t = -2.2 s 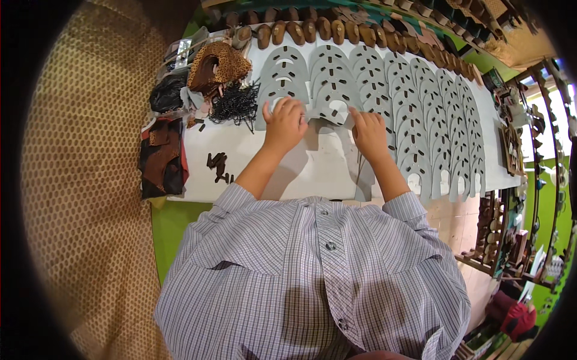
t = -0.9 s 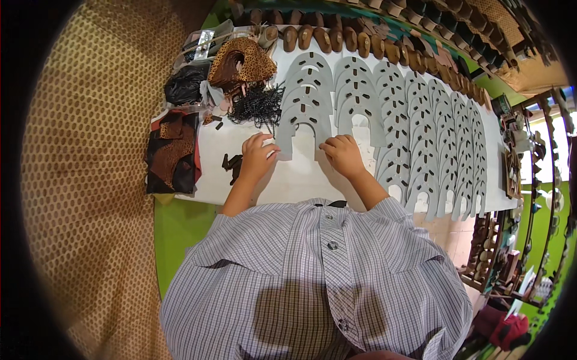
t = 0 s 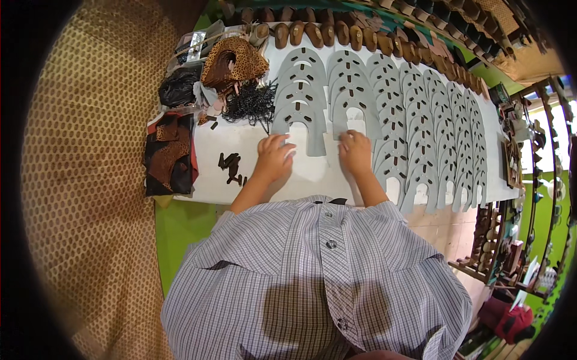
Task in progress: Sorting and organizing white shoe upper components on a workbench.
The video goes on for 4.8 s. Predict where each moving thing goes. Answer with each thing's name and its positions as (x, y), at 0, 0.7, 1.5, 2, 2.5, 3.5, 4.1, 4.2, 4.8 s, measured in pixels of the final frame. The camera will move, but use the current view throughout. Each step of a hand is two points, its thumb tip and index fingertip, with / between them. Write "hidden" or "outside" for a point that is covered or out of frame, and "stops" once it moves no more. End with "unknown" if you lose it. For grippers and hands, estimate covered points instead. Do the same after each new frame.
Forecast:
pale grey U-shaped shoe upper: (352, 94) (350, 93) (305, 117) (292, 128) stops
left hand: (290, 157)/(293, 147) (335, 139)/(336, 134) (286, 118)/(286, 117) (267, 177)/(268, 176) (269, 180)/(270, 172) (332, 128)/(331, 119) (330, 103)/(322, 101) (330, 102)/(322, 102) (330, 106)/(320, 106)
right hand: (340, 146)/(340, 137) (371, 138)/(371, 131) (343, 131)/(336, 125) (321, 170)/(313, 167) (317, 185)/(314, 175) (366, 123)/(366, 112) (366, 103)/(372, 100) (364, 102)/(369, 101) (367, 110)/(374, 102)

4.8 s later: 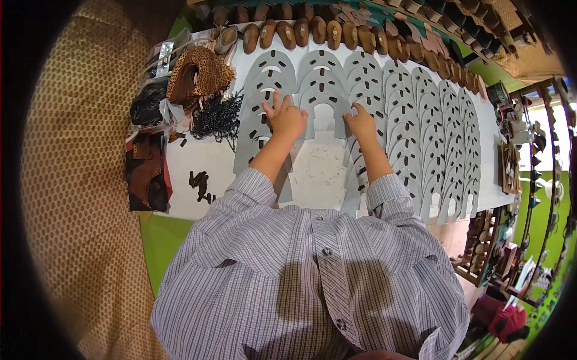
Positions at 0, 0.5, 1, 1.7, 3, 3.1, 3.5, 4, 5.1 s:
pale grey U-shaped shoe upper: hidden hidden hidden (371, 180) (364, 201) (359, 190) (331, 119) (325, 121) (325, 121)
left hand: (304, 114)/(294, 113) (300, 127)/(293, 128) (304, 135)/(296, 130) (338, 225)/(346, 210) (335, 199)/(335, 196) (326, 187)/(326, 184) (299, 126)/(302, 121) (293, 162)/(297, 160) (344, 205)/(342, 199)
right hand: (345, 116)/(355, 106) (347, 129)/(354, 119) (357, 132)/(362, 125) (374, 203)/(377, 192) (386, 209)/(388, 206) (389, 199)/(391, 192) (371, 132)/(368, 118) (348, 161)/(344, 155) (375, 227)/(384, 200)

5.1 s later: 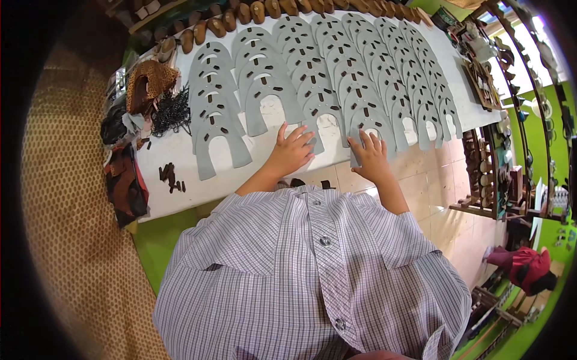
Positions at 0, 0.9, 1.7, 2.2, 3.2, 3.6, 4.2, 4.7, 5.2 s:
pale grey U-shaped shoe upper: (321, 98) (322, 115) (281, 98) (279, 108) (272, 102) stops
left hand: (311, 157)/(306, 151) (297, 153)/(297, 152) (242, 101)/(239, 97) (266, 160)/(263, 157) (257, 135)/(253, 139) (259, 136)/(251, 136) (285, 153)/(282, 144) (304, 152)/(304, 142) (346, 142)/(344, 131)
right hand: (353, 172)/(351, 140) (347, 147)/(347, 142) (316, 88)/(317, 84) (303, 139)/(304, 136) (300, 116)/(306, 106) (311, 128)/(317, 116) (324, 138)/(327, 128) (324, 139)/(326, 127) (354, 140)/(350, 136)

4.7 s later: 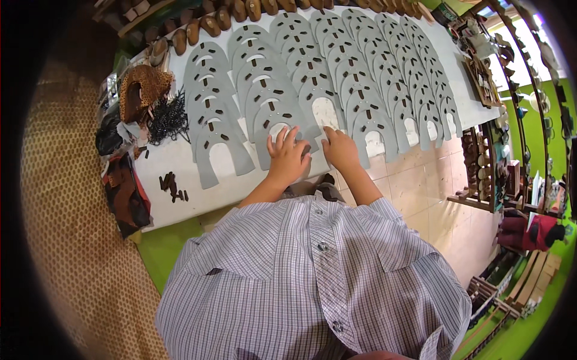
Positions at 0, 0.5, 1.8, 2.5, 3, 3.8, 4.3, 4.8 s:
pale grey U-shaped shoe upper: (406, 22) (406, 22) (406, 22) (406, 22) (408, 21) (424, 15) (427, 26) (426, 26)
left hand: (307, 155)/(306, 146) (348, 145)/(347, 133) (414, 79)/(408, 69) (401, 41)/(392, 39) (402, 39)/(396, 40) (417, 25)/(413, 24) (422, 32)/(416, 32) (409, 34)/(405, 31)
right hand: (326, 141)/(328, 129) (356, 142)/(352, 138) (435, 77)/(432, 75) (417, 42)/(416, 42) (419, 42)/(420, 46) (434, 33)/(432, 32) (440, 40)/(439, 38) (430, 52)/(431, 51)

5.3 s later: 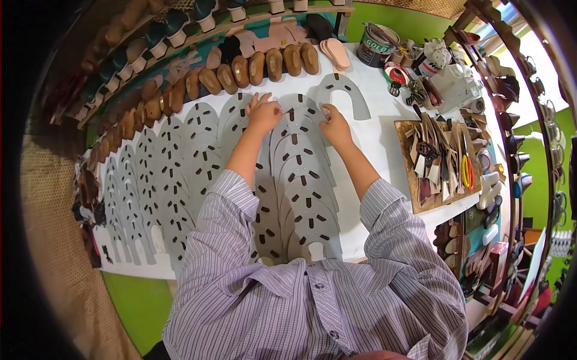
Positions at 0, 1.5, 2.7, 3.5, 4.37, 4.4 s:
pale grey U-shaped shoe upper: (300, 99) (346, 90) (345, 94) (345, 99) stops
left hand: (281, 113)/(279, 110) (327, 124)/(315, 124) (316, 117)/(308, 118) (323, 140)/(311, 130) (274, 143)/(270, 142) (273, 141)/(270, 140)
right hand: (322, 124)/(323, 109) (365, 117)/(362, 110) (367, 112)/(372, 114) (365, 137)/(367, 126) (316, 141)/(320, 135) (316, 139)/(320, 134)

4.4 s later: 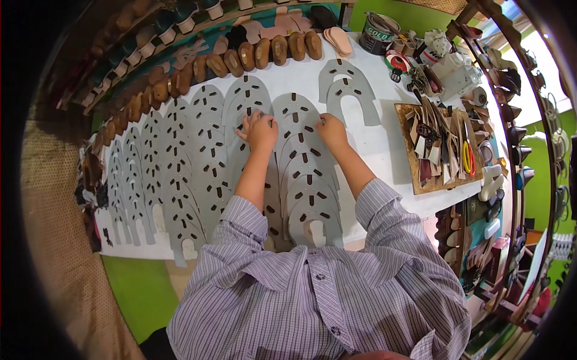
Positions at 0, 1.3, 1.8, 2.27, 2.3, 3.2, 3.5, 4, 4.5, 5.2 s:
pale grey U-shaped shoe upper: (294, 99) (352, 103) stops
pale grey U-shaped shoe upper: (296, 118) (296, 118) (296, 118) (296, 118) (296, 118) (296, 118) (303, 123) (362, 100) (357, 122) (358, 123)
left hand: (276, 123)/(273, 122) (334, 124)/(327, 126) (333, 131)/(328, 133) (334, 131)/(327, 128) (332, 131)/(325, 126) (288, 137)/(277, 127) (289, 130)/(283, 126) (334, 106)/(327, 109) (338, 136)/(330, 135) (338, 146)/(334, 148)
right hand: (317, 121)/(321, 116) (383, 134)/(382, 123) (341, 148)/(347, 144) (346, 148)/(344, 140) (346, 149)/(344, 141) (320, 130)/(325, 121) (319, 126)/(321, 121) (383, 117)/(386, 109) (382, 139)/(379, 130) (380, 146)/(385, 138)

